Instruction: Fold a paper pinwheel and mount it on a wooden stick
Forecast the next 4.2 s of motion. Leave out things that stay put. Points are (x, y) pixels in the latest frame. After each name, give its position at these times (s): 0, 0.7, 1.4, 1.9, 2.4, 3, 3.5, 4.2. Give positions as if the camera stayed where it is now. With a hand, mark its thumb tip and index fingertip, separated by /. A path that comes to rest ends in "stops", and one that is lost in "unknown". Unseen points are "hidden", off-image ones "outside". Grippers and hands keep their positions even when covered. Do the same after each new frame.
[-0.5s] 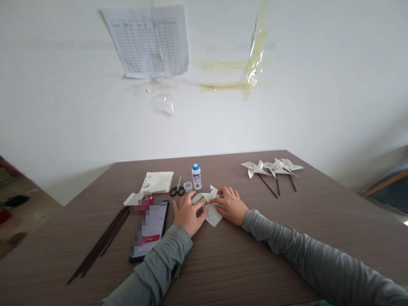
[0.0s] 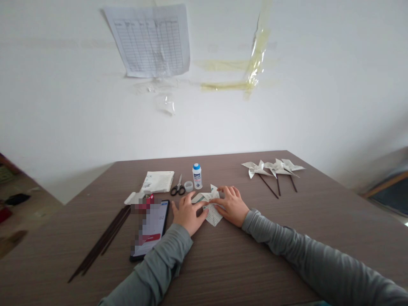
white glue bottle with blue top: (197, 177) (197, 177) (197, 177) (197, 177) (197, 177) (197, 177) (197, 177) (215, 173)
right hand: (214, 205)/(207, 202) (216, 202)/(211, 200) (220, 198)/(217, 199) (218, 207)/(214, 204) (220, 205)/(214, 199) (204, 183)/(194, 179) (201, 181)/(189, 179) (221, 176)/(208, 172)

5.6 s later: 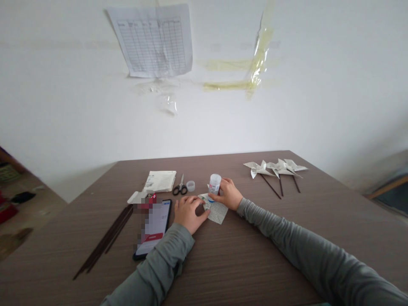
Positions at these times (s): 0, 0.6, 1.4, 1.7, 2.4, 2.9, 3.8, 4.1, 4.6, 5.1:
white glue bottle with blue top: (214, 187) (220, 184) (225, 184) (223, 177) (223, 179) (223, 179) (200, 174) stops
left hand: (207, 211)/(205, 205) (207, 212)/(205, 206) (206, 211)/(205, 205) (206, 211)/(205, 204) (206, 212)/(206, 204) (206, 211)/(206, 204) (198, 212)/(201, 204) (198, 212)/(201, 205) (198, 211)/(201, 204) (204, 213)/(203, 204)
right hand: (206, 196)/(213, 195) (209, 190)/(215, 191) (224, 185)/(215, 176) (227, 181)/(217, 173) (222, 183)/(225, 184) (219, 183)/(224, 176) (197, 179)/(199, 172) (195, 180)/(197, 173) (202, 181)/(201, 172) (218, 200)/(213, 201)

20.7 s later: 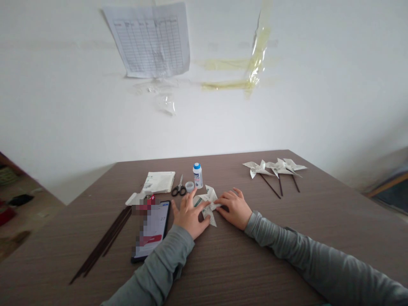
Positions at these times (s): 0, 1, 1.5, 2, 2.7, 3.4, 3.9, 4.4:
left hand: (205, 217)/(209, 204) (203, 218)/(205, 202) (207, 219)/(209, 202) (204, 216)/(209, 203) (195, 213)/(200, 202) (145, 197)/(148, 200) (143, 201)/(147, 203) (142, 198)/(146, 205)
right hand: (217, 206)/(212, 205) (219, 204)/(211, 200) (221, 202)/(213, 196) (220, 204)/(213, 194) (220, 202)/(216, 200) stops

